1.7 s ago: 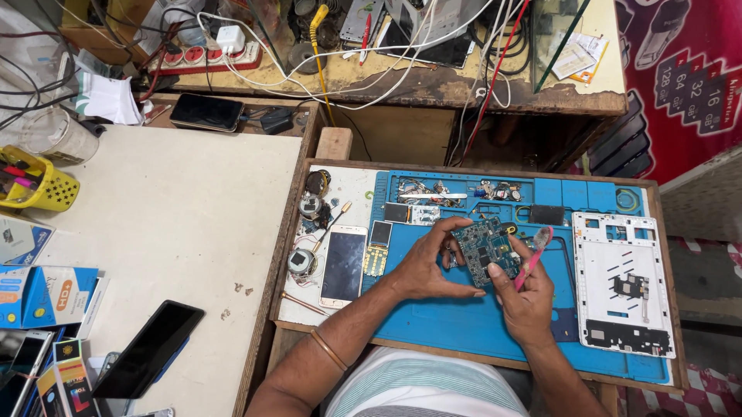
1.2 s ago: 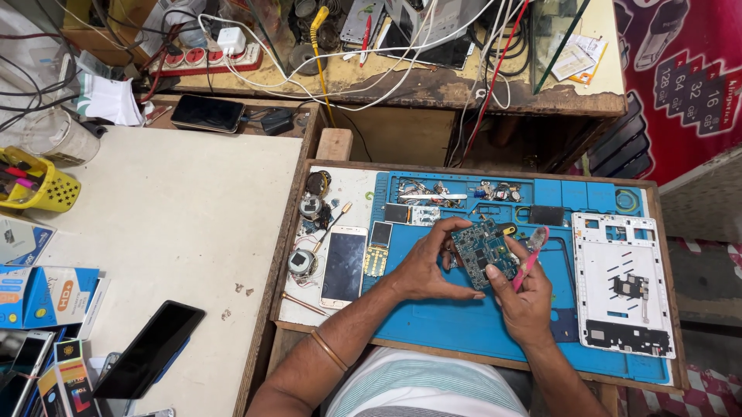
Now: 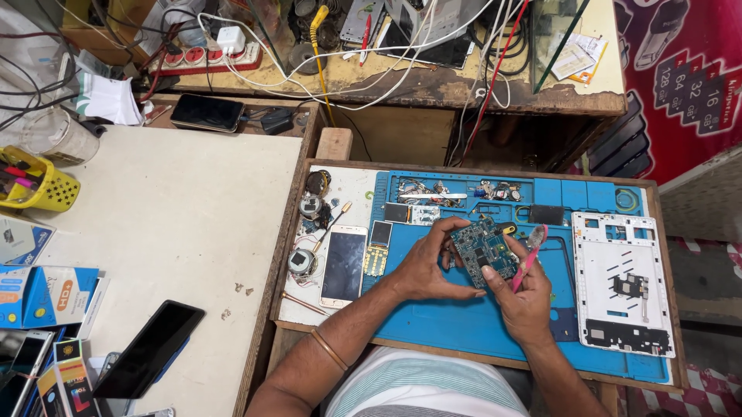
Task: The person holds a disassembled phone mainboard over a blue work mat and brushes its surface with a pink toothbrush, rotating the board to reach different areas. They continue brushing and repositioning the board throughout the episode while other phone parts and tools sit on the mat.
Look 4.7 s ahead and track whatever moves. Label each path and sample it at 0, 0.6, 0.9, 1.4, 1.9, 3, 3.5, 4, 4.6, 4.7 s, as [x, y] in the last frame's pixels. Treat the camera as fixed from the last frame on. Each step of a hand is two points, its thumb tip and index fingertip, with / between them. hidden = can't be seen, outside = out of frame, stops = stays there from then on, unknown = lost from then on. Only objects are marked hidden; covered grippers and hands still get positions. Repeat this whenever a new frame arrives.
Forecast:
blue-green phone mainboard: [485, 253] [476, 243] [479, 243] stops
left hand: [475, 299]/[467, 222] [472, 287]/[454, 214] [474, 288]/[460, 212] [472, 287]/[455, 207] stops

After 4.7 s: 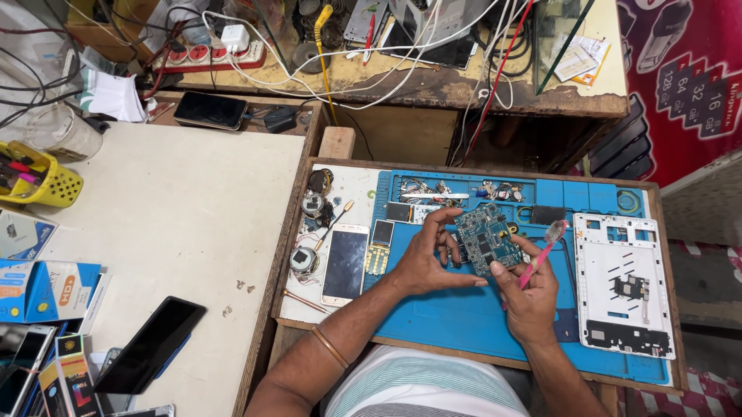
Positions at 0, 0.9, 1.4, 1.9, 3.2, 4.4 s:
left hand: [478, 286]/[459, 209] [479, 288]/[460, 209] [479, 288]/[458, 210] [478, 286]/[457, 208] [478, 275]/[468, 210] [476, 265]/[469, 208]

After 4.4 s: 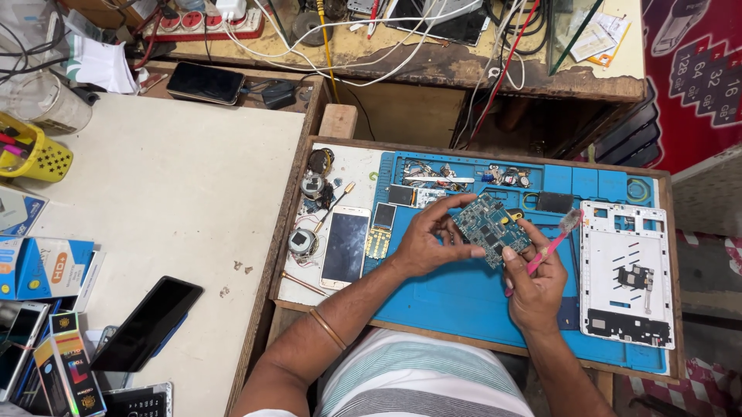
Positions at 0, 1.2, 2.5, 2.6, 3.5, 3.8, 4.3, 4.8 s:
left hand: [478, 258]/[473, 197] [480, 263]/[466, 196] [481, 280]/[468, 198] [481, 282]/[469, 198] [480, 282]/[467, 199] [481, 285]/[470, 199] [483, 283]/[469, 203] [480, 274]/[459, 231]
right hand: [506, 253]/[519, 222] [506, 253]/[528, 228] [500, 257]/[520, 228] [499, 257]/[519, 228] [499, 257]/[516, 227] [497, 257]/[513, 227] [498, 256]/[518, 225] [519, 244]/[532, 221]

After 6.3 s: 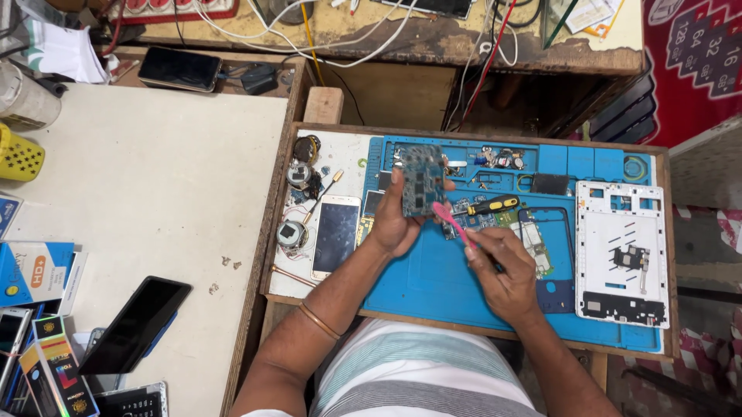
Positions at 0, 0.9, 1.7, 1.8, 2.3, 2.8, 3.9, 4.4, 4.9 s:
blue-green phone mainboard: [422, 181] [447, 186] [453, 182] [452, 181] [454, 184] [481, 219] [496, 213] stops
pink toothbrush: [461, 234] [471, 223] [476, 213] [477, 213] [480, 216] [535, 223] stops
left hand: [394, 172]/[440, 165] [455, 208]/[457, 161] [463, 211]/[448, 153] [464, 209]/[447, 152] [466, 210]/[448, 153] [479, 249]/[485, 191] [474, 222]/[470, 187] [478, 224]/[474, 188] [480, 224]/[476, 187]
right hand: [471, 254]/[470, 233] [482, 248]/[481, 224] [488, 239]/[484, 218] [488, 241]/[486, 218] [491, 242]/[488, 220] [491, 245]/[516, 199] [506, 235]/[515, 216] stops

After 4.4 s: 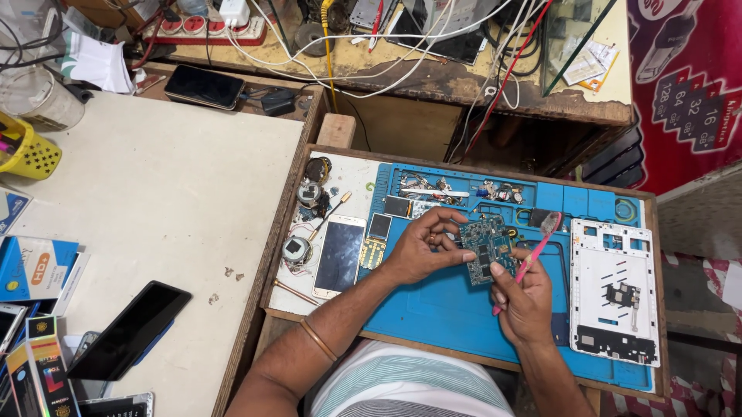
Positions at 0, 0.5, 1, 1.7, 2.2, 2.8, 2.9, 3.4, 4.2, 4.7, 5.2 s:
left hand: [468, 257]/[465, 221] [470, 257]/[468, 220] [470, 257]/[467, 220] [472, 261]/[471, 219] [473, 302]/[475, 216] [473, 300]/[470, 219] [474, 300]/[472, 217] [474, 293]/[463, 214] [475, 296]/[466, 213] stops

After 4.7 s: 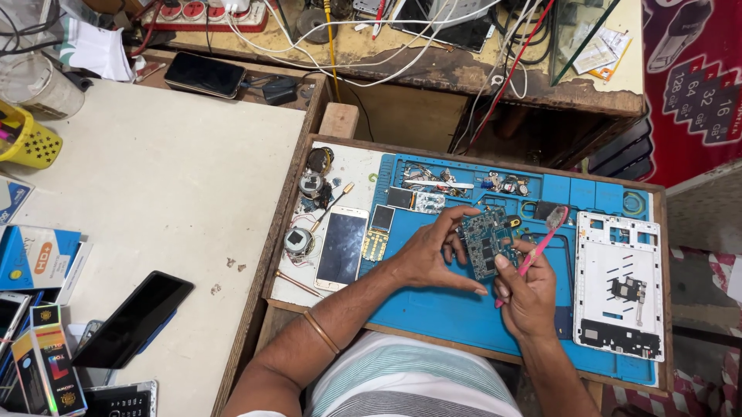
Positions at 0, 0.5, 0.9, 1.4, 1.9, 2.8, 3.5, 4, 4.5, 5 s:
blue-green phone mainboard: [488, 244] [486, 248] [495, 250] [494, 252] [468, 221] [475, 216] [483, 228] [485, 239] [472, 214] [480, 233]
pink toothbrush: [532, 255] [532, 256] [543, 255] [548, 257] [521, 243] [492, 249] [498, 246] [503, 243] [501, 238] [508, 235]
left hand: [475, 296]/[474, 209] [476, 296]/[472, 214] [474, 284]/[472, 230] [474, 281]/[477, 226] [474, 250]/[464, 197] [476, 250]/[472, 183] [481, 264]/[486, 192] [483, 274]/[495, 197] [479, 250]/[466, 175] [475, 269]/[485, 191]
right hand: [502, 260]/[506, 245] [500, 262]/[502, 247] [511, 255]/[519, 234] [512, 256]/[521, 239] [514, 258]/[510, 234] [499, 264]/[496, 244] [504, 264]/[501, 242] [507, 260]/[506, 240] [504, 259]/[504, 236] [510, 257]/[512, 233]

